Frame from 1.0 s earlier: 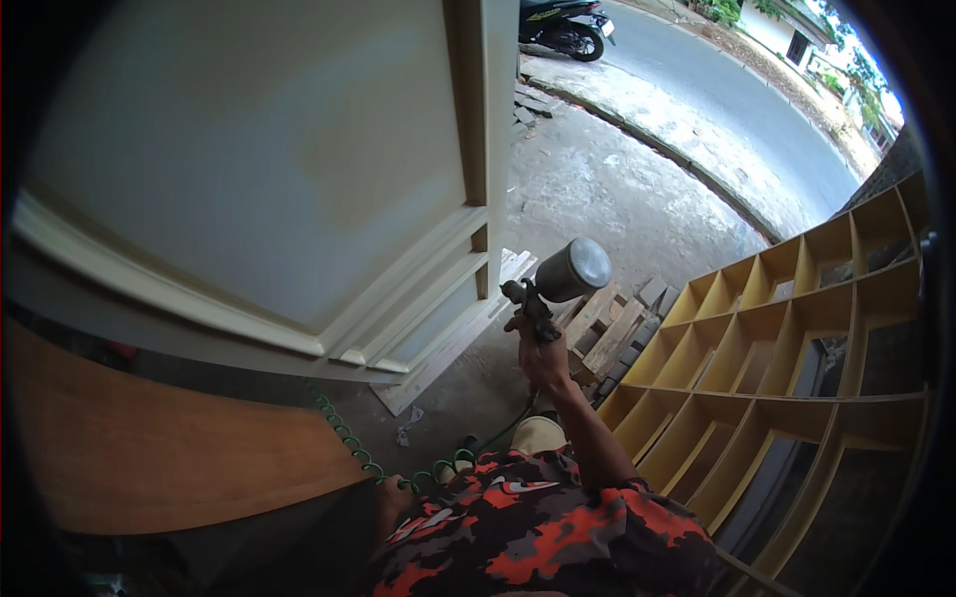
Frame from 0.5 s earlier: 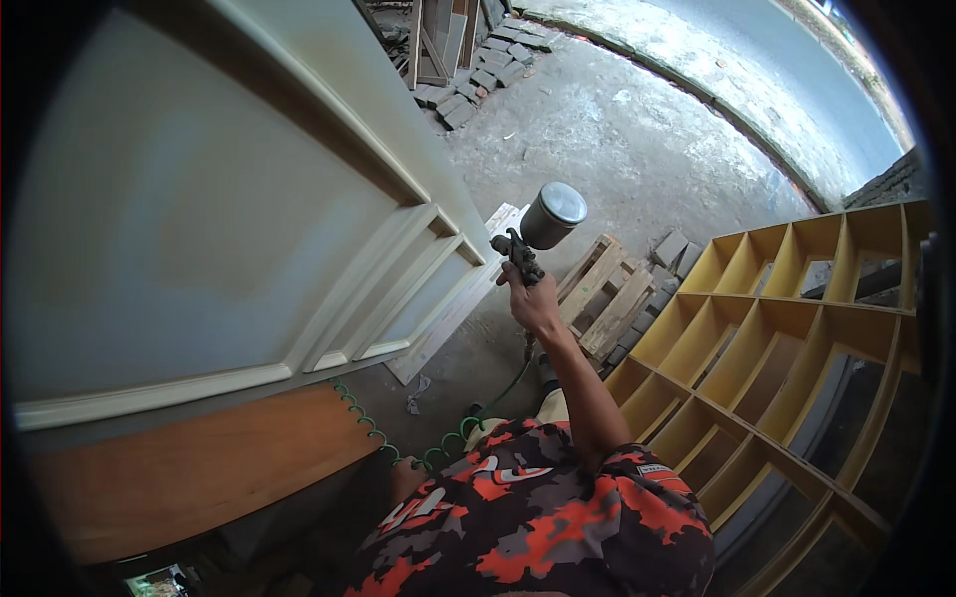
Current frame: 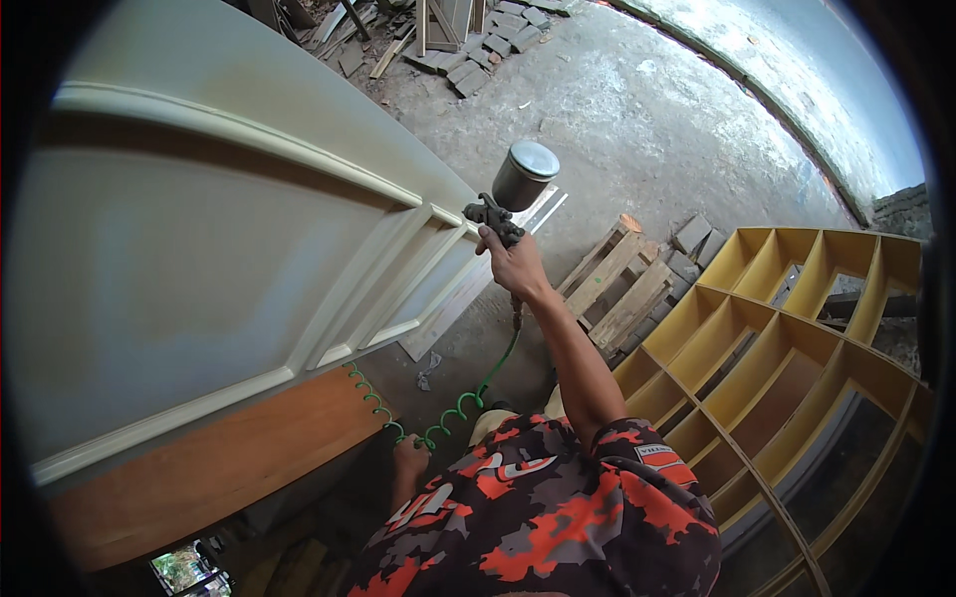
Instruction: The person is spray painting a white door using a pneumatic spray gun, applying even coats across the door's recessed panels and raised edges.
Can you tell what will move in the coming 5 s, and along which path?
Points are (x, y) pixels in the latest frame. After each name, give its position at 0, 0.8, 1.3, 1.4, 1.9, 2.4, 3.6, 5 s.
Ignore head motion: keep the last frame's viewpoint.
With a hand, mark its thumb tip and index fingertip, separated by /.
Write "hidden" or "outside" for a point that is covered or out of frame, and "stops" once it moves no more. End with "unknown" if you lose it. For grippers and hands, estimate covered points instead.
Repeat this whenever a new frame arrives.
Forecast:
metal spray gun with paint cup: (509, 197) (508, 199) (510, 209) (509, 206) (487, 182) (465, 156) (466, 172) (496, 196)
right hand: (483, 228)/(482, 239) (488, 223)/(496, 241) (488, 231)/(495, 249) (486, 231)/(491, 248) (451, 222)/(459, 248) (432, 199)/(433, 239) (433, 219)/(433, 253) (465, 230)/(473, 256)

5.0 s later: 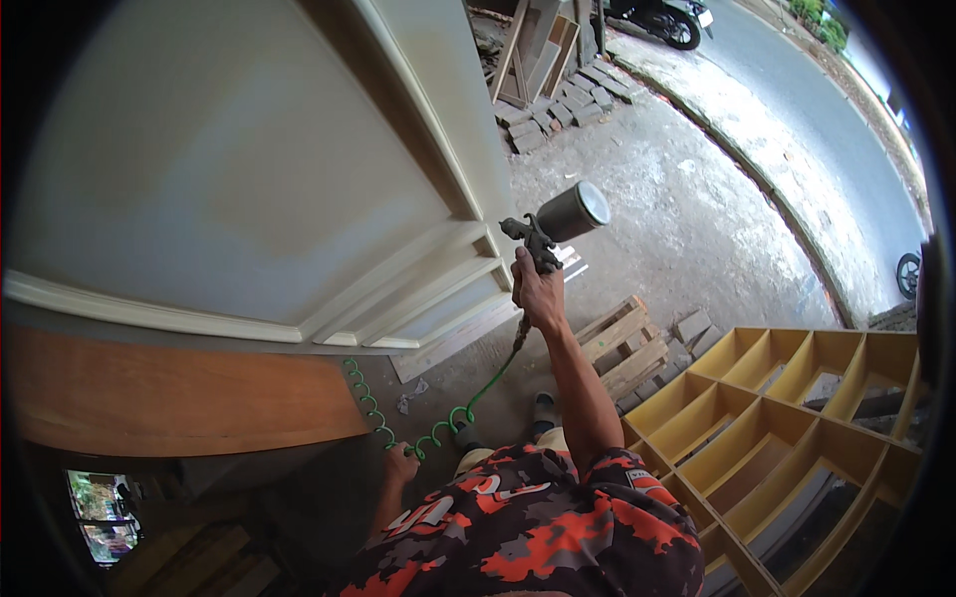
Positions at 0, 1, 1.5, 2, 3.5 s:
metal spray gun with paint cup: (551, 228) (553, 285) (549, 287) (554, 276) (368, 417)
green coiled air hose: (417, 448) (424, 443) (412, 449) (396, 434) (383, 454)
right hand: (518, 248)/(518, 273) (515, 322)/(509, 320) (511, 324)/(507, 316) (515, 318)/(510, 314) (364, 453)/(358, 448)

